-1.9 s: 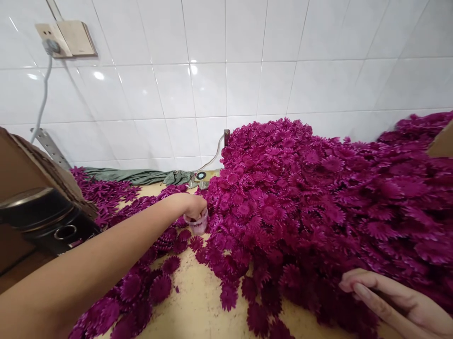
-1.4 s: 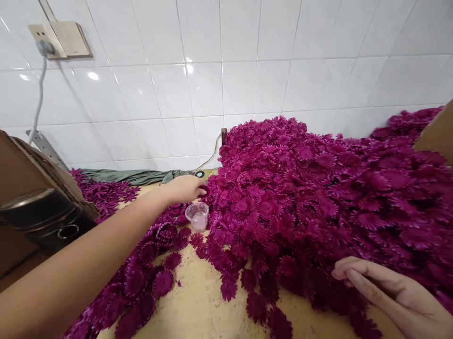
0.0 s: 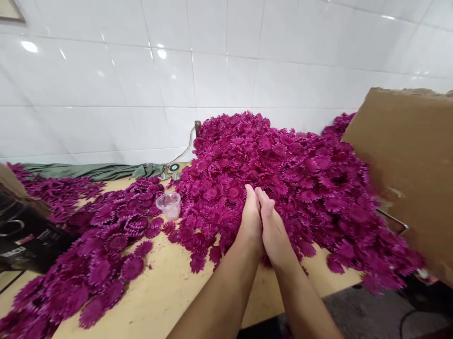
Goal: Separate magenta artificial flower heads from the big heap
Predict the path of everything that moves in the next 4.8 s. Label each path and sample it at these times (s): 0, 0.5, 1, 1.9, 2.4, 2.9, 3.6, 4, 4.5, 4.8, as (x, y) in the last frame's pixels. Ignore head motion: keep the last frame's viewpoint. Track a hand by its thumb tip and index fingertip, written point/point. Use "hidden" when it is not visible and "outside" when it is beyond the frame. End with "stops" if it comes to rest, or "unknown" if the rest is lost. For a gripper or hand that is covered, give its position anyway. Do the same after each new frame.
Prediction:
stack of magenta flower heads: hidden hidden hidden hidden hidden hidden (249, 226) (246, 218) (244, 216) (243, 220)
right hand: (264, 202)/(250, 189) (278, 194)/(246, 181) (301, 189)/(261, 172) (294, 198)/(259, 178) unknown

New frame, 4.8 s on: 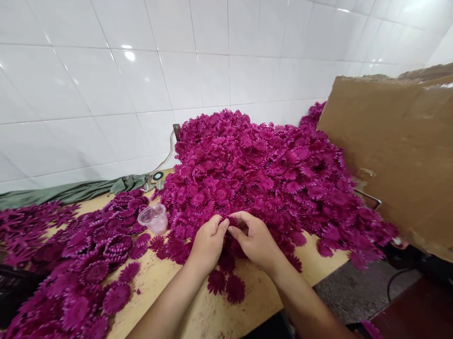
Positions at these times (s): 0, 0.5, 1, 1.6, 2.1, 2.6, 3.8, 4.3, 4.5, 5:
stack of magenta flower heads: (231, 223) (224, 229) (223, 229) (220, 228) (216, 231) (217, 227) (216, 236) (219, 235) (211, 245) (216, 239)
left hand: (226, 220)/(223, 232) (225, 227)/(224, 237) (220, 221)/(219, 234) (227, 229)/(222, 239) (216, 231)/(211, 243) (219, 232)/(219, 242) (213, 231)/(209, 249) (215, 240)/(211, 253) (210, 242)/(205, 255) (215, 240)/(217, 242)
right hand: (229, 226)/(226, 221) (230, 219)/(228, 231) (222, 232)/(216, 221) (224, 215)/(220, 223) (236, 196)/(235, 186) (221, 224)/(217, 229) (215, 241)/(213, 237) (226, 213)/(226, 223) (252, 187)/(249, 185) (213, 243)/(204, 233)

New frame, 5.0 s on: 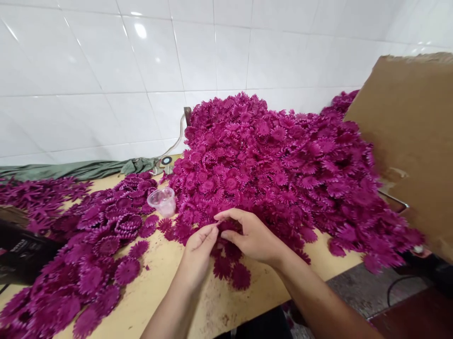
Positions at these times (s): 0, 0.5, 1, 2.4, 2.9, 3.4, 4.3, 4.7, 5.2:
stack of magenta flower heads: (225, 227) (221, 219) (228, 223) (229, 217) (225, 216) (224, 218) (225, 213) (207, 234) (236, 214)
left hand: (225, 228)/(227, 230) (223, 221)/(224, 223) (225, 224)/(226, 230) (226, 219)/(227, 229) (220, 215)/(217, 230) (222, 217)/(220, 227) (225, 213)/(223, 203) (206, 232)/(205, 226) (246, 213)/(246, 211)
right hand: (222, 231)/(213, 220) (226, 207)/(222, 211) (236, 208)/(236, 210) (234, 200)/(229, 207) (222, 219)/(225, 207) (229, 208)/(227, 219) (230, 196)/(232, 205) (279, 180)/(279, 183) (239, 200)/(254, 216)

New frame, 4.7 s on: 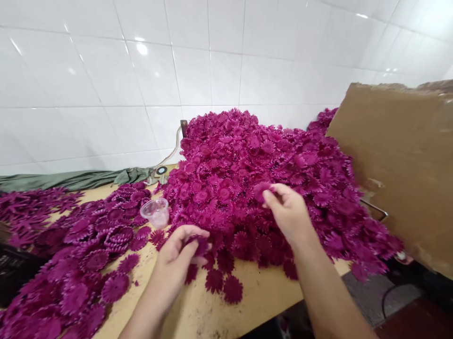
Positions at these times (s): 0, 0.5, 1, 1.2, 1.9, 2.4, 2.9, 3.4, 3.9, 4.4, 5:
stack of magenta flower heads: (200, 246) (229, 225) hidden hidden hidden hidden hidden hidden hidden hidden hidden
left hand: (199, 244)/(199, 238) (238, 224)/(238, 222) (219, 209)/(211, 201) (229, 218)/(230, 215) (221, 210)/(214, 203) (240, 221)/(240, 219) (230, 208)/(228, 213) (235, 215)/(236, 213) (233, 209)/(232, 215) (233, 210)/(229, 215) (237, 218)/(233, 210)
right hand: (269, 192)/(269, 195) (232, 212)/(246, 227) (235, 217)/(240, 217) (235, 216)/(240, 218) (237, 221)/(240, 217) (239, 211)/(241, 216) (240, 214)/(244, 214) (238, 213)/(240, 221) (244, 212)/(249, 226) (235, 221)/(238, 212) (242, 213)/(239, 222)

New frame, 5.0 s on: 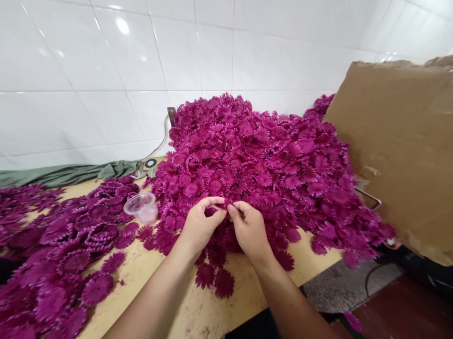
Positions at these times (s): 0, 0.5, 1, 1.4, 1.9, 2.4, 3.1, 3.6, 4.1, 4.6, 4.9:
stack of magenta flower heads: (226, 205) (214, 211) (212, 211) (212, 210) (211, 208) (211, 205) (209, 213) (213, 211) (217, 214) (205, 210) (212, 215)
left hand: (227, 210)/(223, 202) (217, 207)/(213, 203) (214, 205)/(214, 208) (215, 196)/(219, 211) (217, 209)/(213, 217) (217, 204)/(208, 224) (218, 211)/(211, 229) (216, 206)/(207, 221) (221, 217)/(214, 226) (209, 202)/(202, 223) (220, 215)/(210, 229)
right hand: (232, 205)/(230, 215) (242, 198)/(242, 203) (234, 199)/(229, 195) (214, 211)/(208, 204) (246, 168)/(242, 170) (210, 214)/(206, 209) (254, 166)/(254, 176) (227, 193)/(225, 180) (232, 183)/(227, 189) (203, 217)/(200, 212) (217, 204)/(216, 208)

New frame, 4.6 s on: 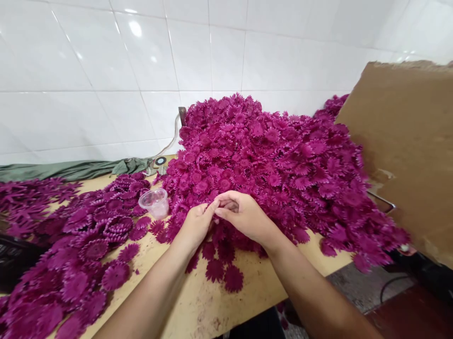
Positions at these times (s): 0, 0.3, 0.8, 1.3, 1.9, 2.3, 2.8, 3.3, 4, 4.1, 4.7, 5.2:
stack of magenta flower heads: (217, 206) (223, 211) (217, 210) (224, 210) (220, 210) (215, 210) (215, 220) (214, 212) (216, 211) (215, 206) (210, 210) (214, 215)
left hand: (222, 198)/(214, 219) (232, 212)/(221, 225) (224, 210)/(214, 221) (228, 206)/(224, 222) (223, 213)/(216, 222) (217, 197)/(214, 223) (219, 218)/(215, 229) (219, 213)/(211, 225) (218, 212)/(212, 226) (217, 212)/(208, 225) (211, 211)/(198, 227) (214, 216)/(206, 234)
right hand: (215, 212)/(212, 208) (228, 201)/(227, 205) (234, 193)/(228, 188) (221, 211)/(219, 213) (237, 193)/(232, 188) (215, 216)/(214, 211) (264, 172)/(259, 172) (217, 212)/(213, 208) (218, 202)/(217, 207) (227, 188)/(227, 193) (212, 211)/(211, 201) (221, 206)/(220, 211)

